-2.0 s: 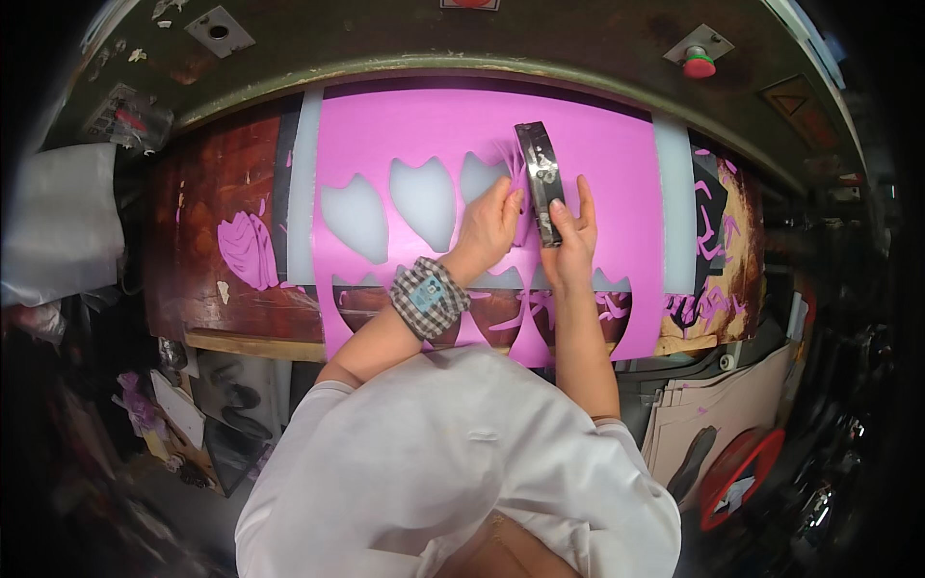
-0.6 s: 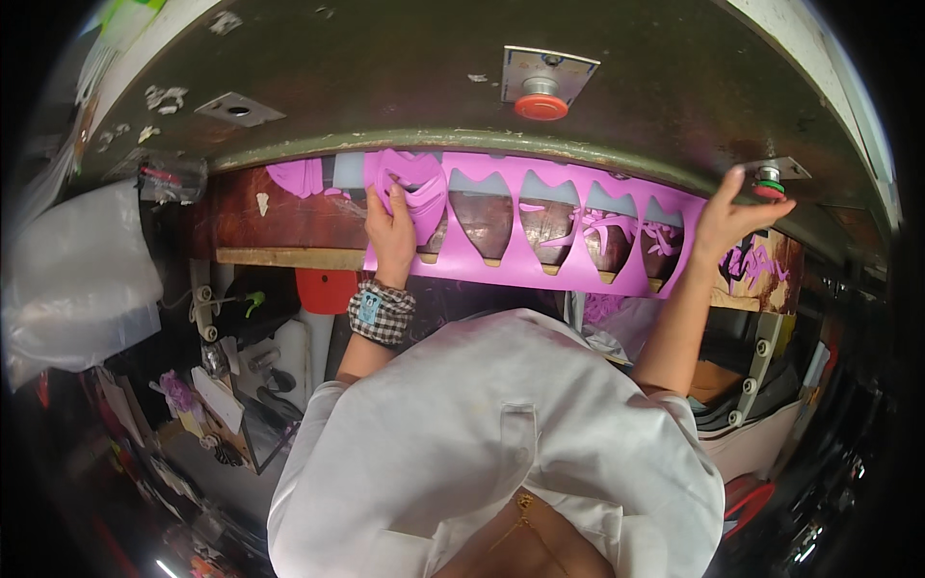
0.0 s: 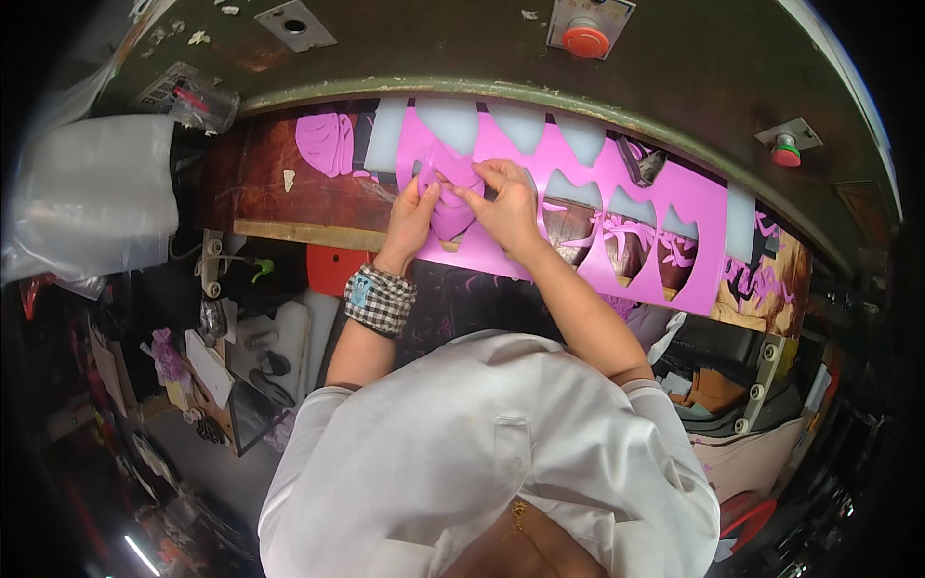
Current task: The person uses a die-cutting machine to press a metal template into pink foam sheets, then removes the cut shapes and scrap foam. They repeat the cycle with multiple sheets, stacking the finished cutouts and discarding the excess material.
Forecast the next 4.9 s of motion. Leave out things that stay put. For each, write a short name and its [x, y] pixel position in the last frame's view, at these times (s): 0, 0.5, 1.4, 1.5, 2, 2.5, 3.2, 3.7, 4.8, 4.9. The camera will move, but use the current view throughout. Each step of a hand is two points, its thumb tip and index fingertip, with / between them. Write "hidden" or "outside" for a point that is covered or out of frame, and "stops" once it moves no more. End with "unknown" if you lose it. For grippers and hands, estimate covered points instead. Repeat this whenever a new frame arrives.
metal cutting die: [640, 160] [640, 160] [702, 250] [712, 257] [742, 274] [708, 258] [713, 189] [712, 143] [791, 284] [792, 292]
first bunch of pink cutouts: [451, 195] [450, 271] [558, 266] [571, 266] [632, 264] [529, 242] [382, 194] [398, 157] [768, 244] [793, 258]
sliding wooden table with cutting board: [528, 202] [528, 202] [528, 202] [528, 202] [528, 202] [528, 202] [528, 202] [593, 179] [562, 208] [562, 208]
left hand: [436, 183]/[444, 174] [431, 265]/[439, 250] [510, 260]/[510, 226] [642, 295]/[647, 274] [609, 247]/[597, 250] [488, 230]/[499, 236] [360, 221]/[347, 208] [382, 164]/[367, 153] [773, 248]/[759, 261] [790, 273]/[774, 279]
right hand: [464, 188]/[475, 164] [497, 248]/[497, 244] [693, 304]/[756, 288] [717, 315]/[764, 287] [752, 320]/[773, 301] [687, 286]/[747, 270] [768, 169]/[831, 190] [753, 209]/[753, 219] [789, 321]/[810, 298] [789, 332]/[808, 307]

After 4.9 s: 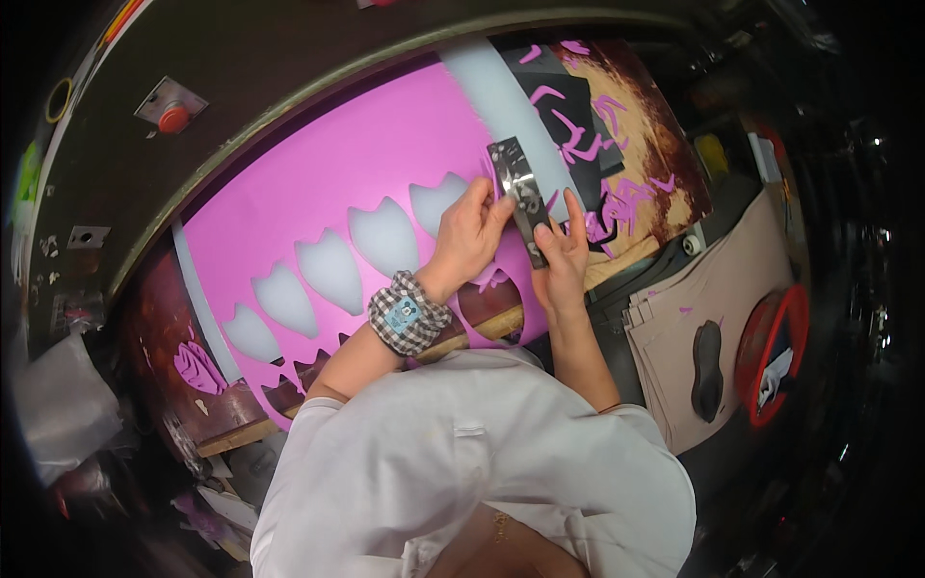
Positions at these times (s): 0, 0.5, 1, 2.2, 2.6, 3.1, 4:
metal cutting die: [519, 199] [614, 213] [598, 227] [598, 227] [598, 227] [598, 227] [625, 214]
large pink foam sheet: [354, 238] [354, 238] [354, 238] [365, 228] [375, 223] [343, 261] [307, 244]
first bunch of pink cutouts: [488, 181] [424, 217] [401, 314] [170, 368] [177, 359] [182, 354] [182, 349]
left hand: [495, 192]/[493, 204] [384, 215]/[413, 213] [373, 315]/[393, 307] [160, 380]/[171, 370] [196, 364]/[186, 366] [239, 390]/[241, 386] [176, 338]/[168, 340]
right hand: [536, 231]/[563, 191] [605, 225]/[652, 204] [409, 318]/[406, 281] [477, 239]/[484, 216] [532, 239]/[556, 218] [522, 269]/[534, 252] [639, 221]/[628, 206]

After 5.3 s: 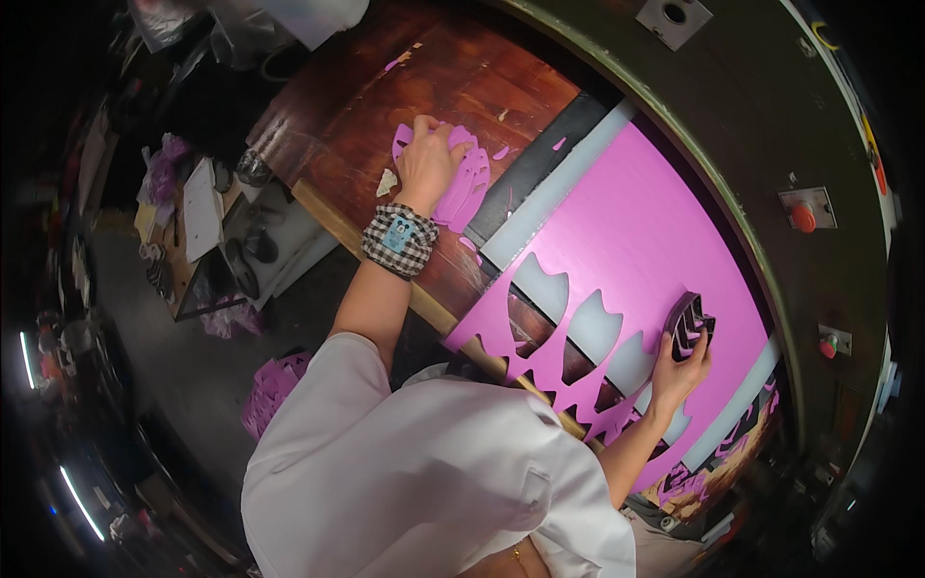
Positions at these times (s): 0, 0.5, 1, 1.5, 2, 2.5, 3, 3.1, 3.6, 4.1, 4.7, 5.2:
metal cutting die: [688, 325] [688, 335] [688, 335] [688, 335] [688, 335] [688, 335] [690, 329] [689, 329] [689, 308] [611, 197] [600, 238] [600, 238]
large pink foam sheet: [629, 303] [629, 303] [629, 303] [629, 303] [629, 303] [629, 303] [629, 303] [629, 303] [629, 303] [629, 303] [629, 303] [589, 346]
slotted pink foam cutout: hidden [452, 154] [493, 146] [570, 227] [586, 329] [631, 342] [456, 149] [447, 148] [513, 138] [476, 151] [411, 189] [411, 189]
sliding wooden table with cutting board: [593, 275] [593, 275] [593, 275] [593, 275] [593, 275] [593, 275] [593, 275] [593, 275] [593, 275] [593, 275] [579, 306] [566, 311]
left hand: [460, 144]/[450, 128] [431, 143]/[428, 125] [414, 137]/[406, 111] [582, 222]/[555, 202] [614, 252]/[598, 283] [461, 292]/[476, 281] [450, 151]/[442, 151] [435, 151]/[415, 134] [533, 210]/[530, 172] [476, 191]/[458, 159] [494, 260]/[481, 262] [494, 276]/[481, 268]
right hand: [673, 336]/[705, 325] [472, 167]/[483, 153] [509, 145]/[516, 146] [592, 227]/[586, 217] [603, 294]/[598, 273] [664, 332]/[659, 310] [687, 337]/[721, 335] [679, 346]/[716, 344] [662, 321]/[714, 323] [577, 217]/[638, 203] [774, 425]/[766, 467] [690, 448]/[688, 454]

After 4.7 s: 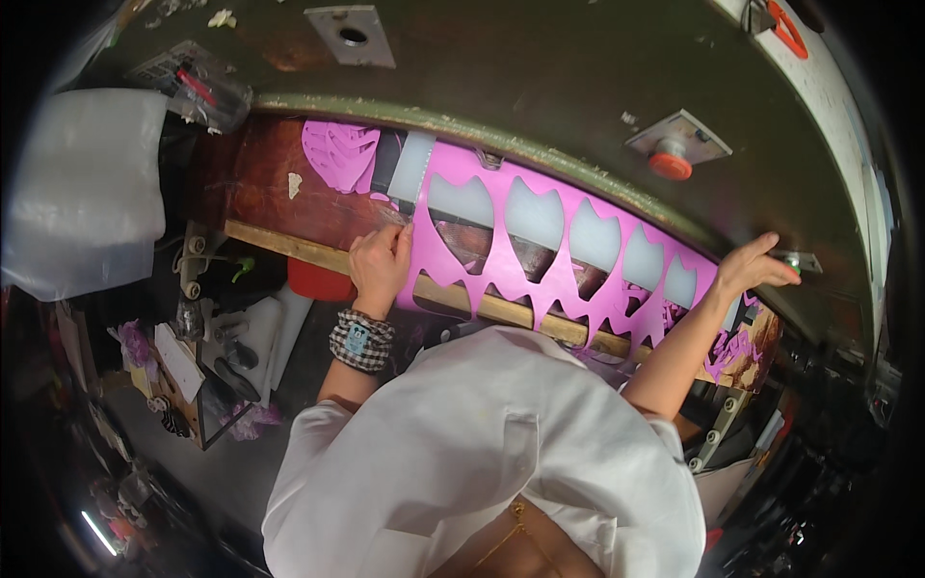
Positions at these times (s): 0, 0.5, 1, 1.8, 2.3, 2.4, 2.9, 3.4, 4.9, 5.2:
metal cutting die: [490, 159] [490, 159] [490, 159] [590, 222] [627, 261] [626, 251] [526, 201] [493, 211] [529, 162] [556, 183]
large pink foam sheet: [561, 243] [551, 267] [547, 254] [544, 267] stops
second bunch of pink cutouts: hidden hidden hidden hidden [471, 243] [466, 241] [408, 246] [376, 298] [418, 183] [398, 190]
sliding wooden table with cutting board: [528, 238] [520, 254] [477, 227] [484, 244] stops
left hand: [411, 226]/[402, 236] [418, 240]/[404, 241] [407, 248]/[401, 254] [445, 216]/[443, 202] [458, 218]/[467, 231] [447, 218]/[458, 228] [383, 236]/[400, 237] [349, 283]/[346, 280] [392, 169]/[400, 161] [508, 161]/[509, 160]
right hand: [770, 228]/[794, 278] [713, 311]/[715, 319] [705, 265]/[714, 263] [579, 256]/[626, 217] [622, 295]/[649, 257] [614, 282]/[654, 251] [506, 233]/[563, 185] [728, 203]/[771, 247] [512, 202]/[577, 156] [568, 218]/[603, 183]

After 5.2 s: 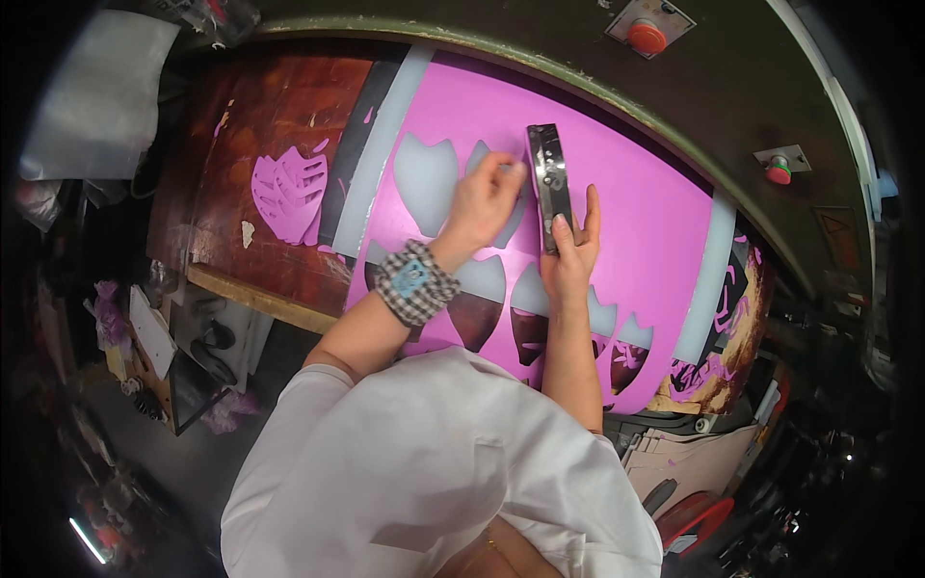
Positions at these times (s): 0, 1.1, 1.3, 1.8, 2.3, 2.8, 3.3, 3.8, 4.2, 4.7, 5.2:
metal cutting die: [549, 186] [527, 142] [527, 142] [527, 142] [527, 142] [503, 39] [510, 68] [602, 109] [705, 267] [615, 144] [542, 106]
second bunch of pink cutouts: [410, 187] [352, 206] [333, 231] [316, 202] [316, 202] [382, 97] [497, 89] [441, 104] [444, 103] [452, 103] [418, 97]
sliding wooden table with cutting board: [491, 231] [491, 231] [491, 231] [511, 247] [508, 219] [461, 165] stops
left hand: [509, 167]/[509, 165] [335, 196]/[341, 185] [315, 219]/[309, 211] [304, 208]/[293, 198] [296, 202]/[289, 194] [363, 94]/[365, 91] [501, 82]/[498, 77] [425, 85]/[428, 81] [428, 82]/[432, 79] [442, 85]/[443, 81] [404, 83]/[412, 78]
right hand: [558, 216]/[588, 187] [671, 179]/[720, 199] [675, 154]/[729, 189] [641, 245]/[667, 255] [607, 246]/[626, 246] [486, 110]/[523, 89] [519, 116]/[557, 110] [584, 148]/[654, 145] [709, 293]/[700, 261] [602, 172]/[646, 170] [531, 131]/[580, 112]

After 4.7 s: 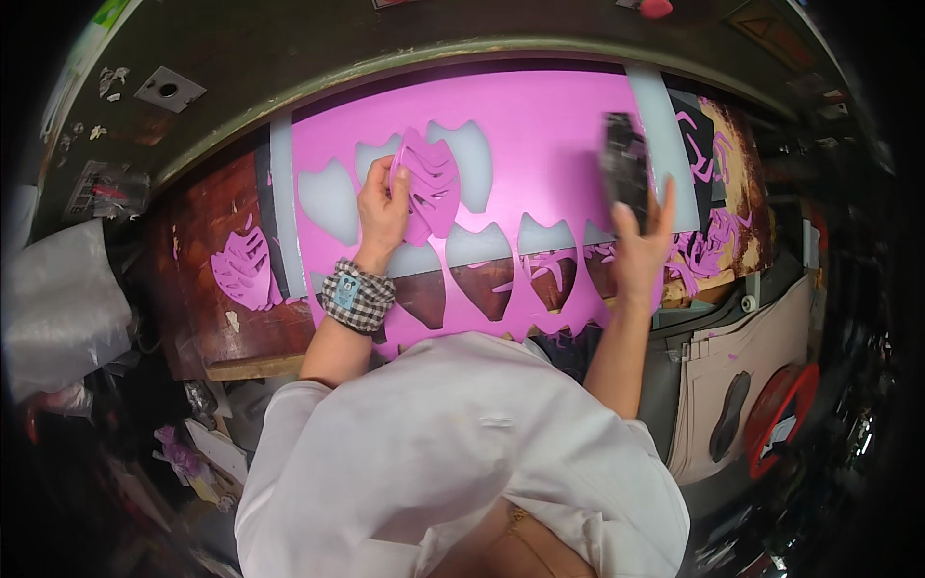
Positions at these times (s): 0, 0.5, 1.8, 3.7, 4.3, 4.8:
metal cutting die: [624, 171] [527, 145] [512, 83] [669, 166] [640, 168] hidden
second bunch of pink cutouts: [426, 184] [390, 203] [420, 187] [581, 173] [477, 241] [439, 251]
left hand: [405, 169]/[403, 160] [365, 197]/[369, 181] [401, 175]/[405, 160] [564, 163]/[556, 168] [449, 235]/[462, 243] [414, 244]/[410, 246]
right hand: [619, 207]/[661, 179] [524, 178]/[569, 131] [424, 173]/[431, 155] [681, 192]/[706, 176] [643, 188]/[690, 162] [652, 91]/[707, 95]

